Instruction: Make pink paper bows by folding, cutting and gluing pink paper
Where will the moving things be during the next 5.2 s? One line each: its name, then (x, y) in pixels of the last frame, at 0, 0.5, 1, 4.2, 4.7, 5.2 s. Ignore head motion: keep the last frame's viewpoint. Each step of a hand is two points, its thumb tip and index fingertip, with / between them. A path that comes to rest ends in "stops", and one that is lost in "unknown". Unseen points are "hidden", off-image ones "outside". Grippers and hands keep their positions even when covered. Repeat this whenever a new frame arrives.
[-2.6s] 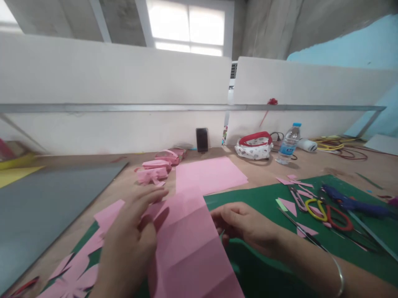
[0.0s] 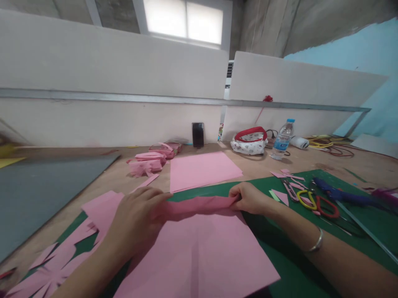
creased pink paper sheet: (198, 248) (207, 266) (216, 263) (208, 243) (210, 246) (213, 238)
left hand: (164, 213)/(175, 201) (183, 231)/(180, 240) (190, 230)/(196, 231) unknown
right hand: (233, 207)/(233, 208) (221, 228)/(218, 222) (224, 219)/(223, 221) (228, 262)/(230, 247) (259, 252)/(254, 222) (265, 253)/(253, 223)

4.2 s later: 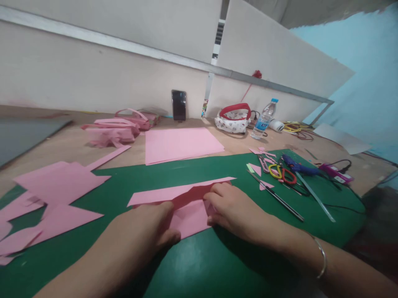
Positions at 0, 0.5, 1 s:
right hand: (205, 222)/(208, 210) (233, 212)/(231, 189) (238, 212)/(230, 190)

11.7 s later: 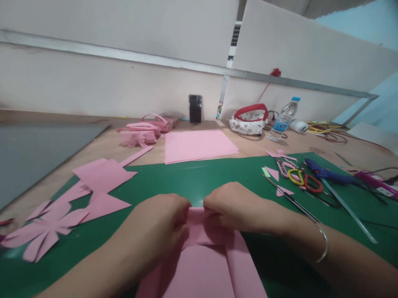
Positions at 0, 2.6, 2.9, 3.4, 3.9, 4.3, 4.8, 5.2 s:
creased pink paper sheet: (200, 257) (203, 246) (204, 239) (206, 240) (211, 240) (222, 227) (223, 232) (222, 236)
left hand: (177, 224)/(180, 228) (182, 213)/(176, 223) (176, 210)/(175, 213) (179, 199)/(174, 214) (190, 202)/(181, 218) (193, 182)/(195, 198) (194, 189)/(193, 202) (201, 199)/(187, 205)
right hand: (219, 218)/(218, 221) (224, 205)/(222, 210) (215, 197)/(218, 202) (200, 193)/(203, 195) (201, 194)/(203, 197) (216, 183)/(201, 192) (212, 183)/(200, 192) (210, 185)/(200, 189)

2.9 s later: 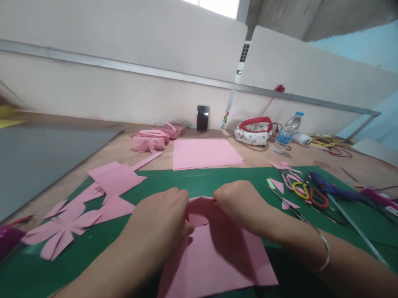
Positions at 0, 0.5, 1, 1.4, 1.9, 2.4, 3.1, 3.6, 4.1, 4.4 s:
creased pink paper sheet: (211, 248) (214, 250) (219, 250) (231, 237) (232, 242) (232, 246) (228, 250) (227, 260) (224, 239) (229, 235)
left hand: (186, 217)/(185, 219) (190, 206)/(183, 221) (200, 209)/(191, 225) (204, 190)/(205, 206) (205, 197)/(204, 210) (212, 207)/(198, 213) (200, 217)/(198, 228) (189, 216)/(198, 227) (202, 184)/(196, 204) (207, 192)/(200, 208)
right hand: (222, 206)/(225, 211) (208, 202)/(211, 204) (208, 202)/(211, 206) (224, 192)/(210, 200) (221, 192)/(210, 200) (219, 194)/(209, 197) (211, 199)/(210, 207) (213, 207)/(216, 213) (212, 194)/(205, 206) (215, 190)/(204, 197)

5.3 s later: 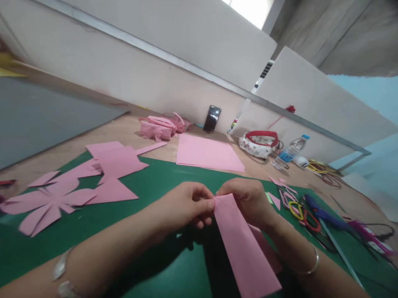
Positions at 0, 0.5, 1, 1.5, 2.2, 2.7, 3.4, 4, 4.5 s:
creased pink paper sheet: (244, 246) (244, 244) (242, 254) (240, 262) (220, 265) (218, 268) (212, 251) (214, 242) (210, 228)
left hand: (222, 203)/(218, 208) (223, 217)/(222, 221) (219, 240)/(219, 233) (224, 235)/(214, 242) (199, 216)/(203, 221) (206, 212)/(206, 217) (207, 205)/(208, 214) (211, 209)/(205, 215) (212, 197)/(207, 200)
right hand: (221, 197)/(220, 202) (214, 209)/(211, 197) (230, 207)/(211, 212) (216, 215)/(212, 219) (245, 226)/(232, 218) (238, 214)/(231, 217) (223, 205)/(222, 209) (231, 200)/(229, 207) (226, 196)/(227, 200)

